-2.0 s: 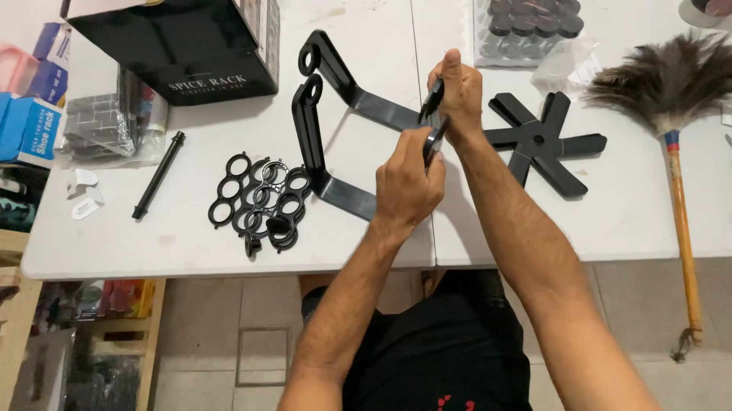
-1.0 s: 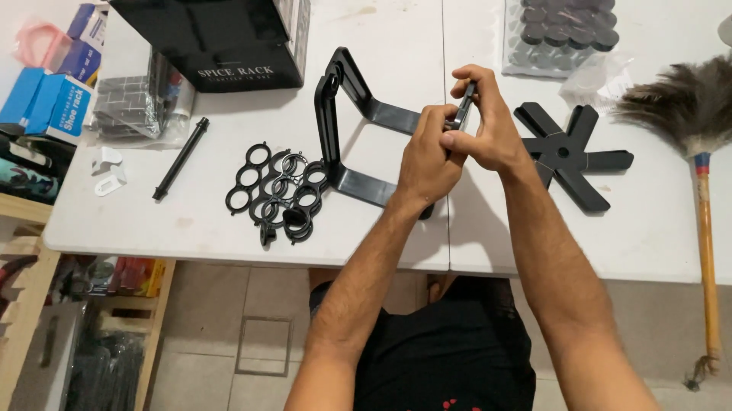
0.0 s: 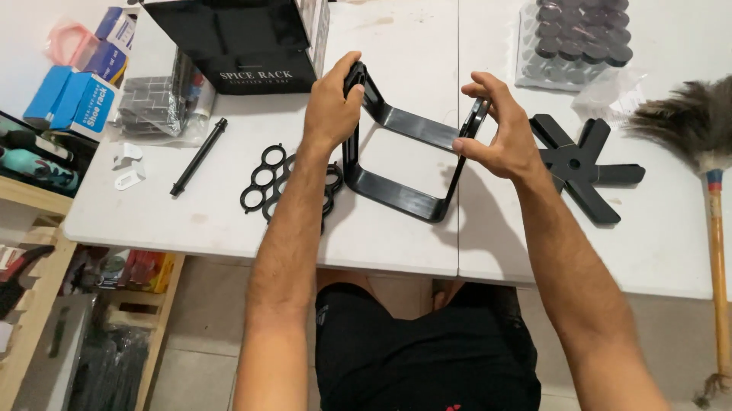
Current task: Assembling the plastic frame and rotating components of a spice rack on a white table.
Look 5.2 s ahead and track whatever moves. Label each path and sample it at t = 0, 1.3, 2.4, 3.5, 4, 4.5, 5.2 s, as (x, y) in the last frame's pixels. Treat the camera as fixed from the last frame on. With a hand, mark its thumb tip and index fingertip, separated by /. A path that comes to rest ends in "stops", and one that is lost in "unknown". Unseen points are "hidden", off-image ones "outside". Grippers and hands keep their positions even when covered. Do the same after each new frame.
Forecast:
black U-shaped frame bracket: (396, 195) (423, 213) (415, 192) stops
black plastic axle rod: (199, 158) (199, 158) (199, 158) (199, 158) (199, 158) (211, 151) (291, 190)
left hand: (355, 86)/(359, 54) (366, 133)/(349, 91) (372, 155)/(333, 104) (361, 244)/(327, 203) (189, 179)/(154, 171) (205, 178)/(188, 169) (278, 215)/(277, 215)
right hand: (455, 145)/(473, 77) (477, 117)/(495, 85) (468, 152)/(519, 100) (461, 235)/(482, 219) (470, 227)/(478, 237) unknown

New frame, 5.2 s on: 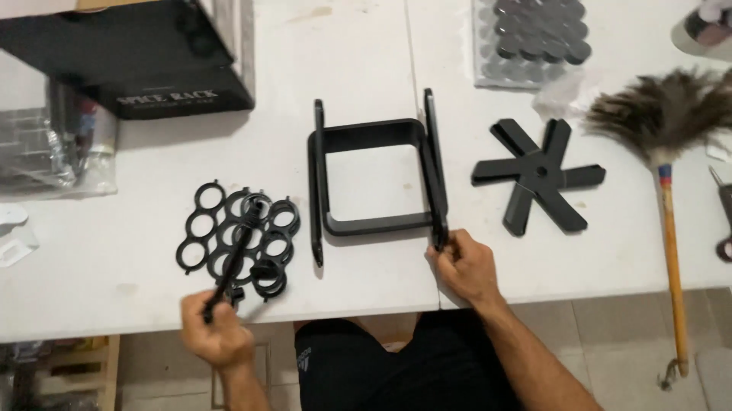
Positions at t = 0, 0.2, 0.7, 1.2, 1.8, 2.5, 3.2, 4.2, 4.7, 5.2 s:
black plastic axle rod: (232, 261) (364, 283) (461, 279) (477, 258) (463, 244) (447, 227) stops
black six-armed star plate: (541, 171) (541, 171) (540, 179) (594, 203) (462, 279) (406, 330) (390, 346) hidden hidden (409, 351)
black six-armed star plate: (539, 175) (539, 175) (533, 181) (583, 200) (456, 272) (398, 320) (376, 331) hidden hidden (398, 341)
thin yellow rubber band: hidden (545, 187) (545, 193) (511, 222) (452, 272) (387, 346) (393, 359) hidden hidden (409, 347)
left hand: (219, 305)/(219, 295) (336, 323)/(334, 312) (436, 312)/(432, 299) (447, 297)/(445, 282) (440, 359)/(436, 319) (412, 363)/(416, 353) (404, 369)/(406, 374) unknown
right hand: (437, 251)/(447, 248) (454, 255)/(464, 242) (553, 226)/(572, 216) (598, 263)/(602, 252) (472, 330)/(497, 300) (427, 318)/(426, 325) (437, 325)/(438, 329) outside outside (724, 215)/outside

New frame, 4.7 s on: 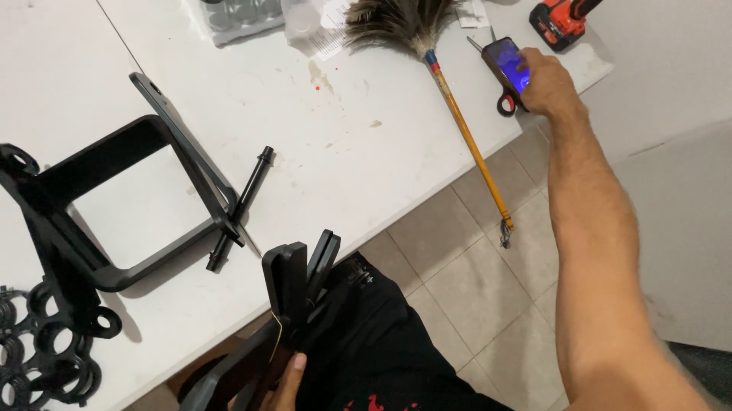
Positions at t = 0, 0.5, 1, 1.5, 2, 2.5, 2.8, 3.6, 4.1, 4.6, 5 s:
black six-armed star plate: hidden (282, 342) (210, 370) (202, 408) (200, 405) (203, 378) (210, 374) (231, 353) (226, 361) (228, 353) (246, 362)
black six-armed star plate: hidden (272, 338) (202, 369) outside (190, 404) (192, 378) (199, 374) (221, 354) (218, 359) (222, 350) (242, 358)
thin yellow rubber band: hidden (263, 343) (209, 350) (196, 384) (199, 365) (207, 357) (211, 358) (226, 327) (231, 309) (235, 304) (219, 341)
right hand: (531, 92)/(521, 55) (458, 75)/(449, 34) (248, 326)/(243, 318) (219, 344)/(214, 357) (233, 333)/(227, 337) (234, 341)/(232, 322) (242, 343)/(246, 319) (255, 274)/(232, 249) (277, 262)/(251, 257) (288, 255)/(260, 256) (301, 255)/(294, 250)

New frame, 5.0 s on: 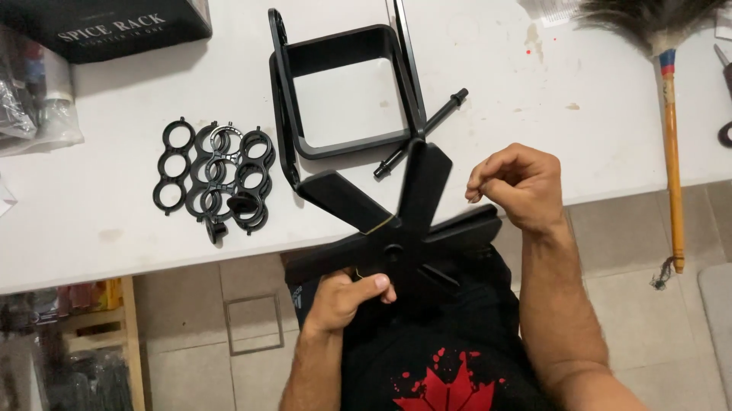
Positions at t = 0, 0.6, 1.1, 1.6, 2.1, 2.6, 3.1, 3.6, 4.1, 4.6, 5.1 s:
black six-armed star plate: (393, 252) (388, 240) (444, 200) (473, 165) (507, 166) (529, 158) (522, 178) (540, 248) (615, 301) (554, 145) (505, 132)
black six-armed star plate: (391, 248) (386, 237) (440, 199) (467, 164) (502, 165) (523, 157) (513, 179) (535, 253) (608, 308) (551, 146) (504, 134)
thin yellow rubber band: (379, 225) (368, 221) (418, 231) (440, 229) (443, 237) (447, 240) (439, 236) (426, 162) (571, 116) stops
left hand: (389, 277)/(392, 291) (388, 268)/(398, 274) (416, 284)/(397, 259) (473, 314)/(472, 303) (414, 277)/(421, 281) (450, 268)/(450, 280) (448, 253)/(448, 268) (461, 164)/(447, 184) (597, 129)/(596, 87) (394, 222)/(402, 212) (307, 191)/(267, 160)
right hand: (477, 185)/(480, 175) (430, 291)/(414, 239) (463, 235)/(469, 223) (464, 212)/(469, 190) (497, 209)/(514, 204) (498, 203)/(511, 197) (495, 221)/(501, 212) (556, 278)/(545, 279) (616, 324)/(585, 305) (546, 197)/(558, 176) (501, 176)/(528, 143)

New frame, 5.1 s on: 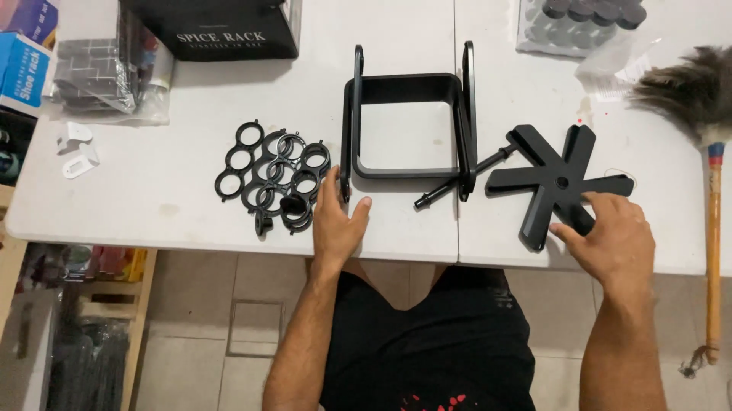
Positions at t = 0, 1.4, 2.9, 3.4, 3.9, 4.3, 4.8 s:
black U-shaped frame bracket: (408, 174) (424, 200) (426, 153) (425, 168) (419, 163) (422, 166) (423, 169)
black U-shaped frame bracket: (406, 88) (399, 141) (400, 126) (394, 127) (390, 125) (387, 132) (391, 131)
black plastic axle rod: (465, 176) (465, 176) (465, 176) (465, 176) (464, 181) (513, 163) (626, 198)
left hand: (366, 200)/(336, 166) (337, 128)/(326, 96) (385, 155)/(376, 128) (377, 172)/(369, 158) stops
right hand: (549, 223)/(580, 199) (438, 180)/(451, 173) (398, 194)/(407, 172) (461, 30)/(466, 7) (456, 194)/(447, 180) (503, 170)/(495, 164) (595, 200)/(589, 185)

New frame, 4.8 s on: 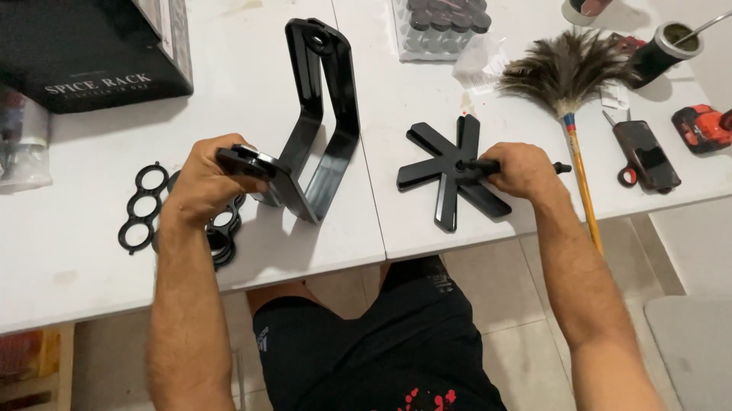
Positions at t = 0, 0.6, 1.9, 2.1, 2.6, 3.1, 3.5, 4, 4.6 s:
black U-shaped frame bracket: (331, 176) (326, 176) (320, 190) (322, 181) (314, 197) (311, 199) (313, 196) (310, 204) (331, 199)
black U-shaped frame bracket: (296, 147) (287, 145) (302, 144) (302, 161) (283, 198) (278, 178) (285, 173) (289, 167) (295, 159)
black plastic axle rod: (515, 168) (498, 159) (364, 141) (337, 124) (352, 104) (352, 94) (347, 89) (344, 106) (320, 168)
black six-armed star plate: (460, 166) (445, 121) (274, 145) (264, 154) (236, 185) (237, 181) (239, 176) (263, 177) (348, 260)
left hand: (281, 189)/(260, 172) (265, 188)/(262, 176) (247, 189)/(239, 173) (245, 193)/(232, 177) (261, 172)/(256, 160) (263, 169)/(258, 164) (266, 168)/(262, 169) (247, 189)/(244, 176) (254, 205)/(264, 193)
right hand: (490, 175)/(482, 163) (457, 144)/(478, 133) (357, 136)/(353, 133) (316, 139)/(303, 126) (299, 136)/(292, 137) (302, 125)/(291, 129) (300, 120)/(286, 127) (281, 153)/(277, 152) (351, 249)/(338, 257)

